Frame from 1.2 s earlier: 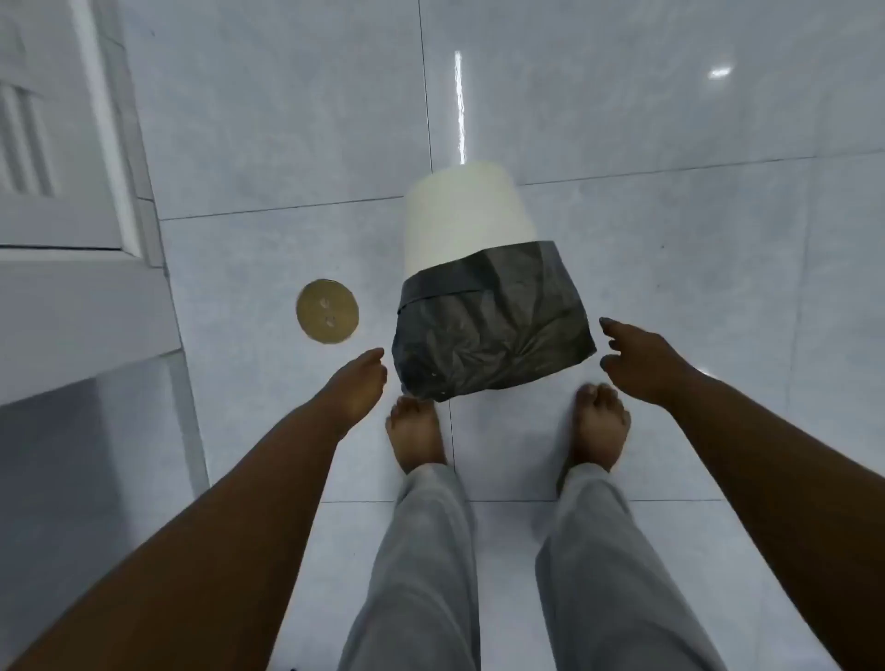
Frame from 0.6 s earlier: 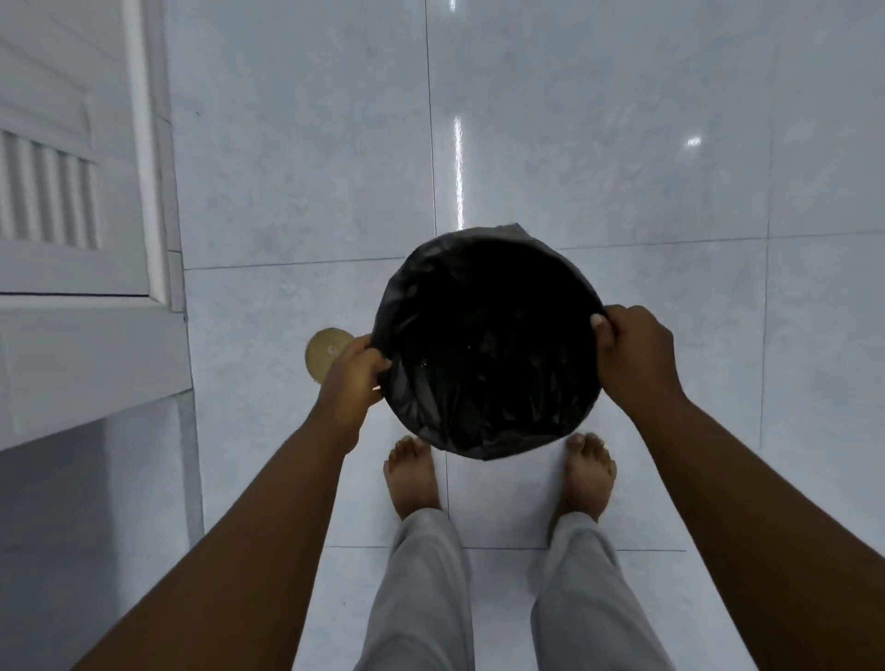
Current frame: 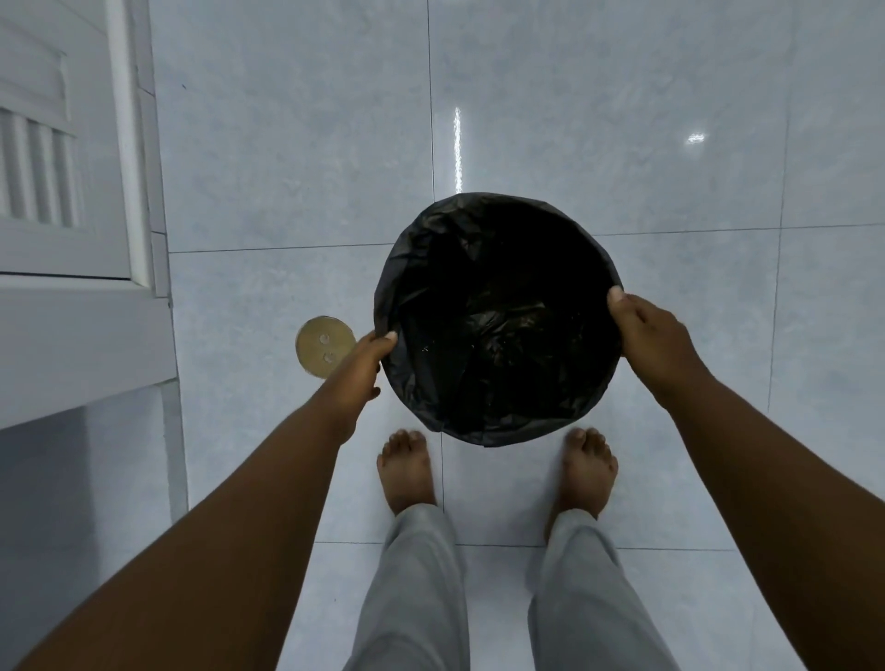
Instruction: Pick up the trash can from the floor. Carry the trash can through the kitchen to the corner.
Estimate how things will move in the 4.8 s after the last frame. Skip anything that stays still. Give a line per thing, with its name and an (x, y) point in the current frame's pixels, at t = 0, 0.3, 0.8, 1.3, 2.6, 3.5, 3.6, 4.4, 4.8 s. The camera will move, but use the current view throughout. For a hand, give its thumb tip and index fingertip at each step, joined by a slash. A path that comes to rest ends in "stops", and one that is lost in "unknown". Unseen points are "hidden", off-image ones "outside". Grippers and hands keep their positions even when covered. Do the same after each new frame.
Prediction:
left hand: (395, 335)/(395, 329) (398, 324)/(385, 307) unknown
right hand: (612, 286)/(592, 301) (603, 318)/(599, 288) unknown

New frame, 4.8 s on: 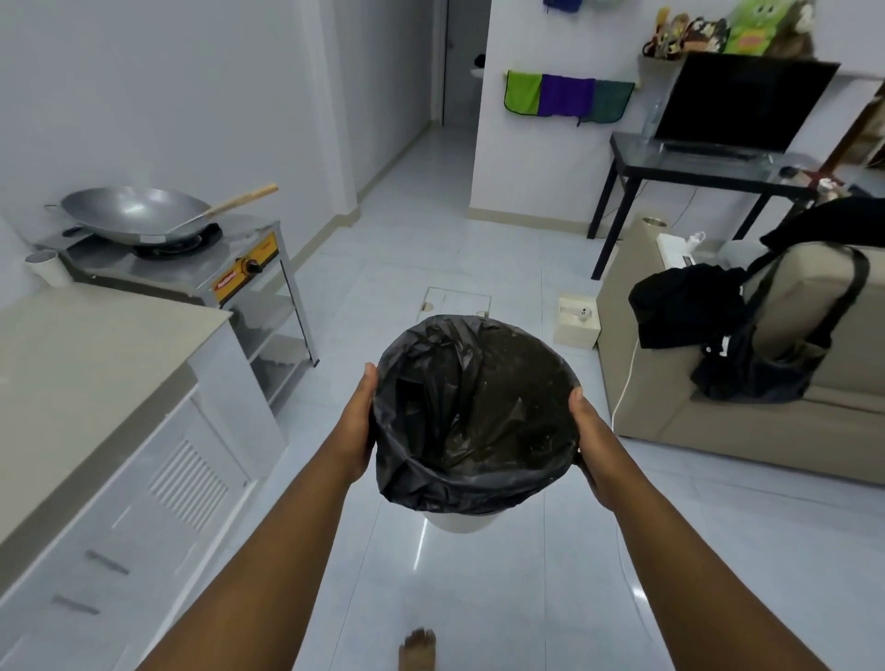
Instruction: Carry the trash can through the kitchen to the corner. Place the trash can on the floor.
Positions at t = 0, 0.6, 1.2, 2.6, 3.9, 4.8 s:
white trash can with black liner: (474, 418) (480, 268) (474, 202) (377, 143) (336, 258) (338, 277)
left hand: (375, 361)/(416, 367) (425, 219)/(440, 240) (429, 165)/(441, 179) (352, 128)/(351, 140) (317, 259)/(322, 269) (337, 287)/(349, 288)
right hand: (576, 384)/(559, 386) (541, 239)/(530, 254) (519, 176)/(510, 191) (392, 117)/(385, 138) (338, 238)/(339, 250) (352, 255)/(358, 275)

